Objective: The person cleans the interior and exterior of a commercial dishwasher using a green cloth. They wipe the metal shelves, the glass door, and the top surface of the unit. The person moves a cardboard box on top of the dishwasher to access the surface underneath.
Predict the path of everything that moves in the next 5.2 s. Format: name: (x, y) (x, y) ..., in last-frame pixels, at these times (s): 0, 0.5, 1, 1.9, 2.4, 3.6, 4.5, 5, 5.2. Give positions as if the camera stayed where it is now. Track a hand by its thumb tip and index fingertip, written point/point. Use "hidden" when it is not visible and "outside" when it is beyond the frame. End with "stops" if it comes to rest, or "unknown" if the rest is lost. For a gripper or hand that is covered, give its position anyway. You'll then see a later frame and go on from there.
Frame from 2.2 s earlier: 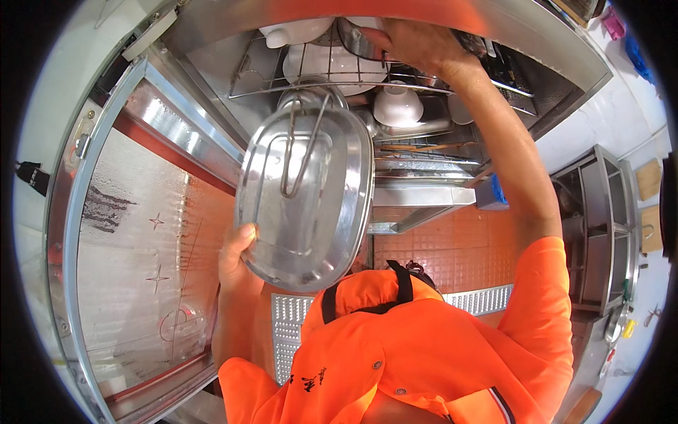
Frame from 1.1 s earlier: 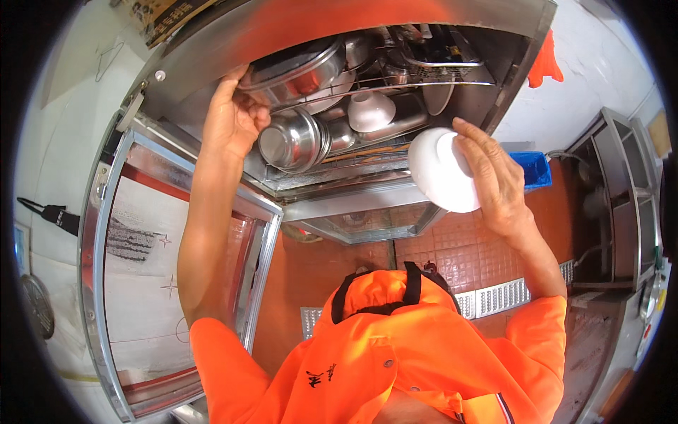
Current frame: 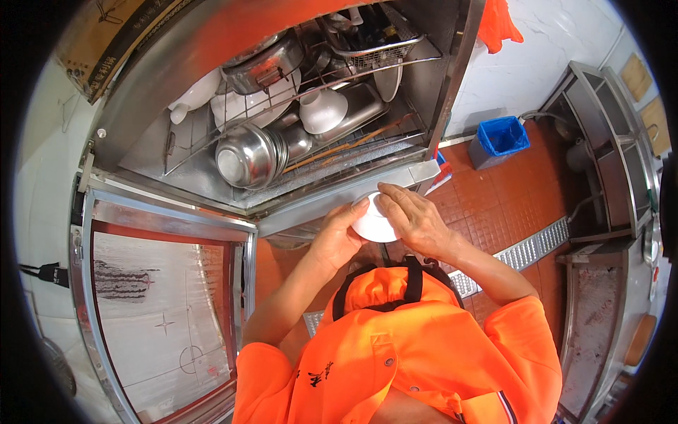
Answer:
small white bowl: (376, 217) (384, 209) (414, 222) (425, 219) (387, 136) (336, 101) hidden hidden hidden
small white bowl: (323, 109) (323, 109) (330, 112) (334, 110) (307, 165) (294, 218) (341, 105) (334, 109) (340, 107)
left hand: (359, 200)/(373, 199) (381, 207)/(386, 196) (312, 135)/(340, 97) (323, 136)/(345, 96) (311, 192)/(275, 144) (306, 254)/(274, 198) (328, 134)/(348, 99) (308, 113)/(343, 100) (318, 114)/(354, 94)
right hand: (393, 217)/(384, 197) (397, 214)/(389, 204) (426, 230)/(419, 213) (435, 228)/(431, 213) (391, 145)/(396, 119) (338, 100)/(340, 74) (391, 163)/(385, 149) (420, 183)/(417, 170) (424, 185)/(420, 170)

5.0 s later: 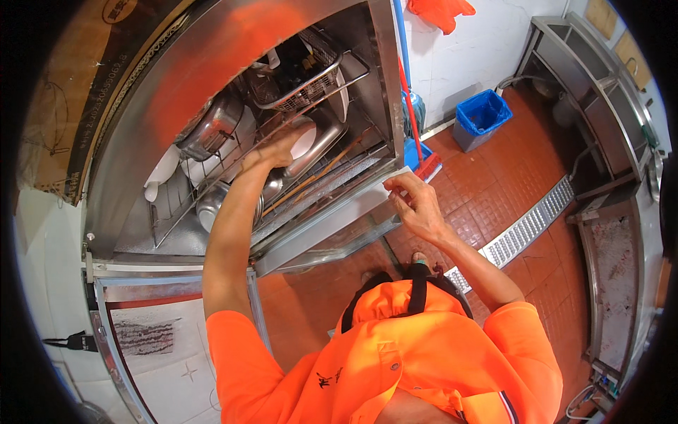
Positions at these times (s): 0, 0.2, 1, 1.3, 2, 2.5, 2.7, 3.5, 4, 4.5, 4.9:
small white bowl: (301, 138) (304, 136) (278, 144) stops
white plate: (338, 96) (338, 96) (338, 96) (340, 94) (318, 113) (313, 116) (315, 117) (310, 131) stops
left hand: (278, 147)/(308, 127) (286, 148)/(316, 119) (333, 234)/(333, 230) (328, 244)/(329, 240) (284, 159)/(307, 147) (298, 134)/(297, 122) (296, 135)/(295, 124) (293, 153)/(291, 141) (299, 155)/(301, 148) (321, 220)/(319, 211) (381, 271)/(366, 247)
right hand: (396, 197)/(390, 184) (400, 197)/(393, 184) (354, 111)/(371, 109) (349, 95)/(358, 98) (359, 127)/(354, 107) (346, 134)/(342, 110) (345, 150)/(340, 116) (359, 179)/(348, 158) (394, 195)/(381, 176) (388, 226)/(378, 209) (370, 247)/(350, 265)

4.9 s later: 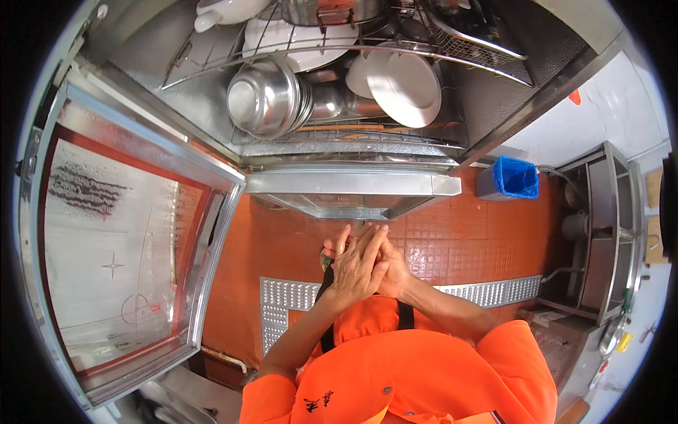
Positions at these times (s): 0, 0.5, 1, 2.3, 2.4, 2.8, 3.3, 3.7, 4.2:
left hand: (386, 259)/(382, 226) (355, 177)/(344, 142) (370, 135)/(352, 110) (339, 264)/(338, 271) (333, 265)/(331, 276) (349, 286)/(344, 296) (357, 296)/(355, 302) (412, 337)/(407, 337) (423, 337)/(418, 338)
right hand: (383, 229)/(350, 234) (368, 262)/(341, 269) (386, 276)/(366, 278) (374, 277)/(359, 279) (370, 282)/(355, 284) (374, 310)/(360, 310) (397, 322)/(383, 320) (460, 353)/(447, 351) (469, 352)/(457, 350)

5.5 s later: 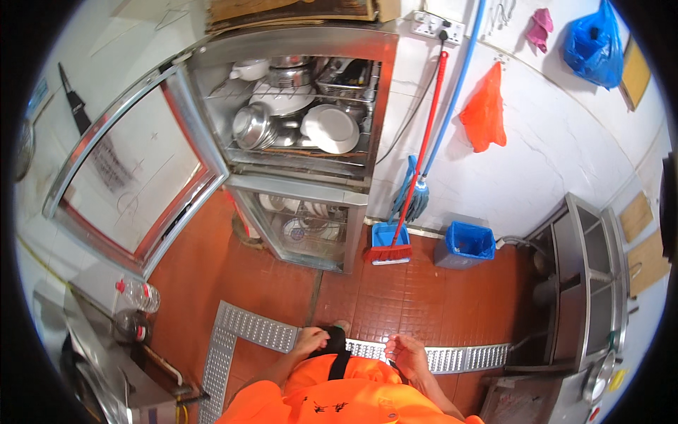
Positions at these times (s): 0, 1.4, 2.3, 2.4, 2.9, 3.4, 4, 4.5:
metal-framed glass door with star markings: (138, 175) (141, 189) (151, 201) (148, 201) (142, 199) (143, 197) (139, 199) (139, 202)
left hand: (326, 334)/(327, 339) (148, 307)/(156, 301) (185, 323)/(194, 319) (180, 325)/(186, 321) (168, 332)/(174, 330) (175, 318)/(176, 318) (182, 322)/(176, 321) (180, 329)/(173, 328)
right hand: (403, 336)/(393, 337) (336, 284)/(327, 287) (351, 244)/(349, 224) (338, 218)/(339, 197) (247, 188)/(258, 168) (289, 201)/(300, 175) (297, 196)/(303, 175) (316, 186)/(334, 170)

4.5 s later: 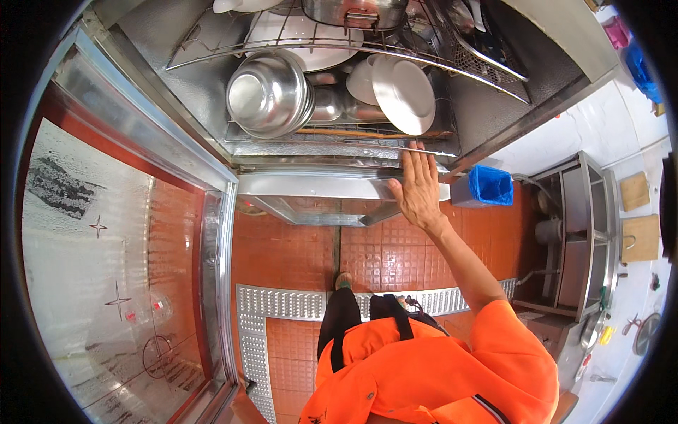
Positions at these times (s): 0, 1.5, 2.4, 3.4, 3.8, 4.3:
metal-framed glass door with star markings: (122, 278) (120, 291) (125, 287) (129, 266) (130, 264) (119, 267)
left hand: (229, 362)/(221, 364) (232, 377)/(224, 381) (235, 377)/(227, 382) (238, 375)/(230, 381) (239, 374)/(230, 380) (228, 371)/(221, 374)
right hand: (388, 179)/(404, 149) (264, 170)/(269, 139) (296, 164)/(284, 151) (285, 162)/(258, 136) (295, 163)/(266, 136) (302, 181)/(308, 147)

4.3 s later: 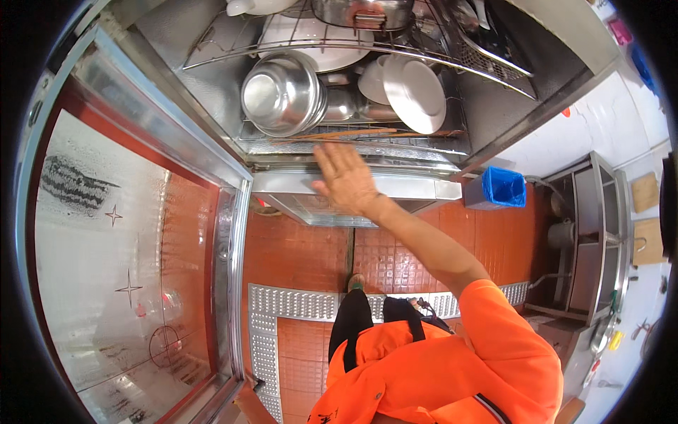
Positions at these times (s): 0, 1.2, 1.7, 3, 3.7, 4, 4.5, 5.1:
metal-framed glass door with star markings: (132, 265) (127, 276) (116, 259) hidden hidden hidden hidden hidden
green cloth: hidden hidden hidden (633, 290) (620, 292) (620, 286) (630, 279) (624, 275)
left hand: (238, 369)/(231, 372) (236, 373)/(229, 374) (217, 363)/(214, 363) (528, 217)/(525, 220) (567, 216)/(564, 219) (587, 219)/(584, 221) (608, 218)/(606, 221) (610, 220)/(608, 224)
right hand: (315, 180)/(320, 147) (292, 227)/(281, 190) (470, 216)/(479, 198) (603, 300)/(601, 298) (608, 299)/(609, 301) (608, 292)/(609, 295) (617, 289)/(618, 289) (608, 282)/(607, 280)

